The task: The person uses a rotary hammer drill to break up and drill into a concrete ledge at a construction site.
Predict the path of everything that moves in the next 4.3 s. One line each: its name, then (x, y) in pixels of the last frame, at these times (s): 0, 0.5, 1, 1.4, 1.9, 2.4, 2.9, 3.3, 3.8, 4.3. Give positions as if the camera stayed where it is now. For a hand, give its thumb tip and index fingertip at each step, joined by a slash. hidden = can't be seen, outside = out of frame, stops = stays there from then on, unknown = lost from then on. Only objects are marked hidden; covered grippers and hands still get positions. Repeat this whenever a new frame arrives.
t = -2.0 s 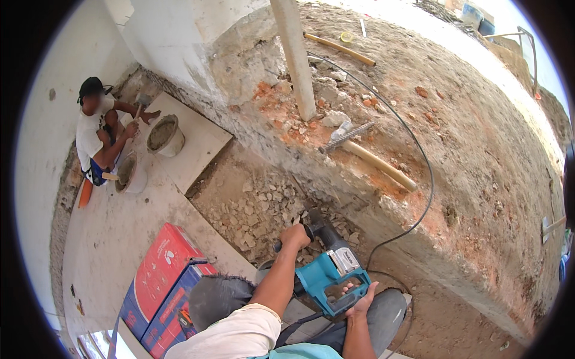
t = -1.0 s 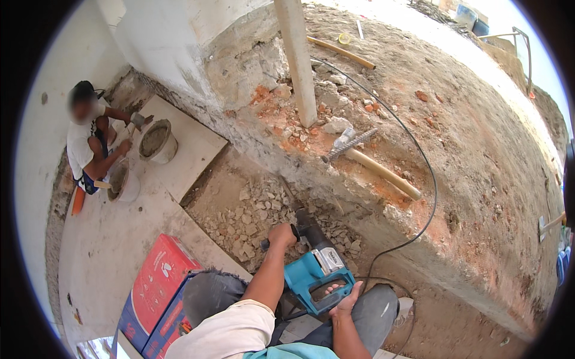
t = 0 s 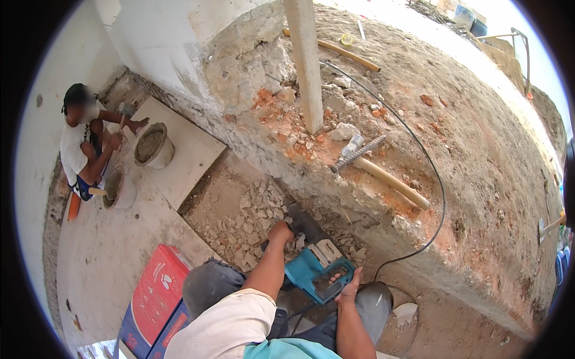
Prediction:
teal Makita rotary hammer drill: (318, 258) (310, 253) (327, 277) (334, 298) (334, 312) (346, 309) (359, 307) (343, 283) (320, 266) (322, 255)
left hand: (291, 238)/(284, 235) (286, 235)/(278, 229) (302, 258)/(293, 250) (310, 279)/(301, 271) (304, 295)/(297, 292) (319, 289)/(308, 284) (347, 277)/(337, 273) (342, 247)/(343, 247) (331, 239)/(337, 239) (333, 230)/(340, 229)
right hand: (364, 267)/(344, 273) (354, 261)/(337, 267) (369, 288)/(359, 288) (384, 310)/(370, 314) (384, 327)/(370, 330) (385, 326)/(378, 324) (383, 341)/(388, 328) (323, 329)/(345, 323) (261, 311)/(289, 314) (259, 295)/(288, 297)

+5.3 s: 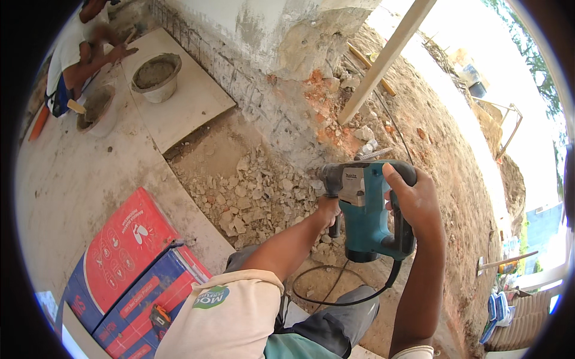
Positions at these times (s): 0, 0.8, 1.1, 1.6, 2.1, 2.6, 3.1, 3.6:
teal Makita rotary hammer drill: (358, 195) (350, 191) (345, 194) (363, 251) (396, 281) (380, 255) (379, 243) (369, 236)
left hand: (353, 197)/(349, 194) (330, 195)/(326, 199) (326, 196)/(322, 200) (336, 239)/(325, 241) (372, 256)/(361, 258) (353, 227)/(367, 229) (364, 220)/(375, 219) (358, 216)/(367, 216)
right hand: (385, 168)/(388, 181) (373, 158)/(377, 172) (380, 172)/(377, 183) (416, 251)/(406, 256) (452, 300)/(440, 297) (418, 269)/(423, 264) (414, 244)/(423, 237) (397, 238)/(410, 231)

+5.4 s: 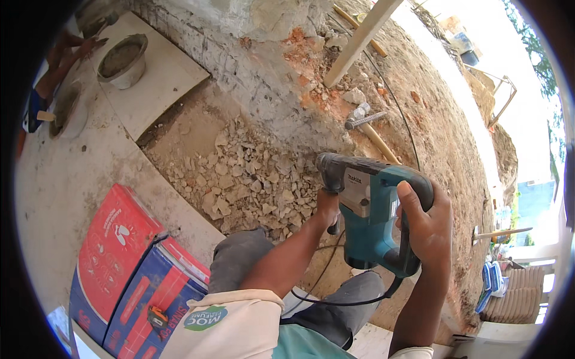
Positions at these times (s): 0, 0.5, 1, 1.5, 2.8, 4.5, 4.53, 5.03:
teal Makita rotary hammer drill: (362, 197) (363, 184) (371, 172) (348, 225) (341, 265) (337, 271) (337, 271) (321, 258)
left hand: (340, 186)/(341, 189) (344, 179)/(343, 182) (340, 181)/(334, 186) (317, 220)/(303, 217) (317, 235)/(313, 230) (317, 238)/(313, 232) (317, 237)/(314, 232) (299, 224)/(296, 217)
right hand: (400, 185)/(404, 194) (407, 157)/(405, 169) (425, 150)/(414, 163) (412, 226)/(396, 234) (378, 285)/(361, 285) (369, 293)/(347, 290) (369, 293)/(348, 291) (357, 279)/(338, 280)

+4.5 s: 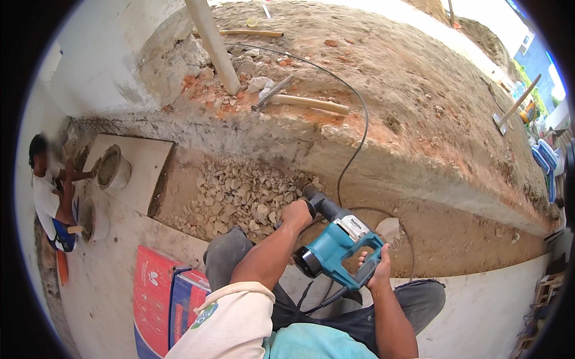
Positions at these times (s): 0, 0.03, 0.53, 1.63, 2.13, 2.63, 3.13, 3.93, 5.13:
teal Makita rotary hammer drill: (342, 238) (342, 237) (321, 233) (335, 232) (324, 227) (327, 219) (332, 223) (320, 221) (315, 211)
left hand: (304, 216)/(301, 213) (305, 216)/(301, 213) (285, 213)/(282, 209) (296, 214)/(294, 211) (285, 206)/(283, 202) (288, 208)/(285, 205) (293, 211)/(291, 207) (283, 211)/(280, 207) (281, 203)/(277, 201)
right hand: (391, 244)/(366, 252) (391, 244)/(366, 253) (369, 236)/(350, 246) (382, 235)/(359, 244) (370, 231)/(349, 241) (370, 216)/(349, 228) (376, 224)/(356, 232) (364, 221)/(346, 233) (360, 205)/(342, 217)

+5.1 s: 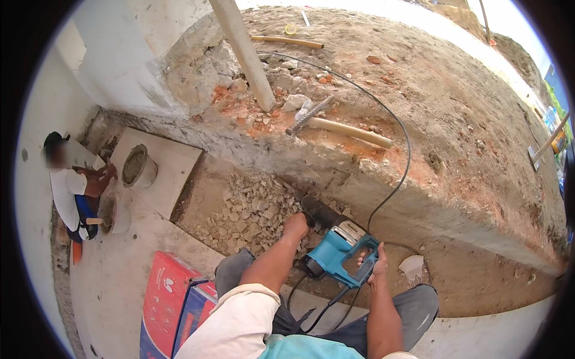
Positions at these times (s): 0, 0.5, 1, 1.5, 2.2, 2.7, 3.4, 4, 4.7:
teal Makita rotary hammer drill: (341, 241) (323, 237) (322, 234) (327, 248) (347, 274) (350, 244) (378, 94) (348, 76) (344, 59)
left hand: (306, 228)/(302, 226) (296, 227)/(285, 220) (297, 225)/(286, 219) (301, 238)/(291, 236) (334, 239)/(331, 239) (350, 202)/(349, 201) (368, 131)/(367, 132) (359, 122)/(358, 122) (361, 111)/(361, 116)
right hand: (386, 242)/(366, 251) (364, 235)/(348, 243) (362, 236)/(348, 244) (368, 258)/(364, 258) (363, 330)/(378, 310) (306, 357)/(381, 299) outside outside outside

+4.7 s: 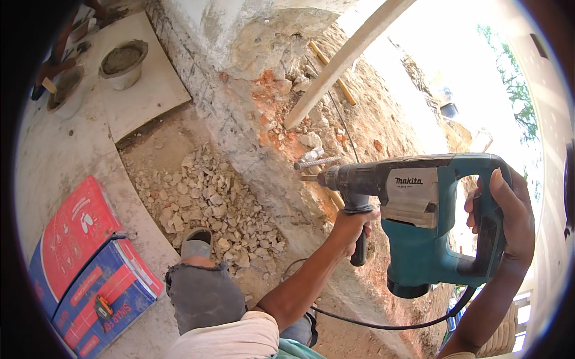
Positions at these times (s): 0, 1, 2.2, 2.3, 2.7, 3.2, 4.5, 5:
teal Makita rotary hammer drill: (415, 205) (397, 211) (403, 209) (409, 210) (408, 198) (411, 182) (372, 245) (427, 279)
left hand: (377, 212)/(373, 214) (360, 215)/(357, 212) (364, 218)/(360, 215) (367, 216)/(362, 214) (371, 208)/(366, 209) (374, 198)/(366, 204) (349, 226)/(345, 223) (391, 259)/(387, 253)
right hand: (493, 164)/(478, 176) (471, 178)/(456, 183) (469, 182)/(457, 190) (473, 180)/(461, 190) (474, 158)/(465, 178) (464, 137)/(458, 156) (428, 257)/(429, 233) (494, 296)/(499, 260)

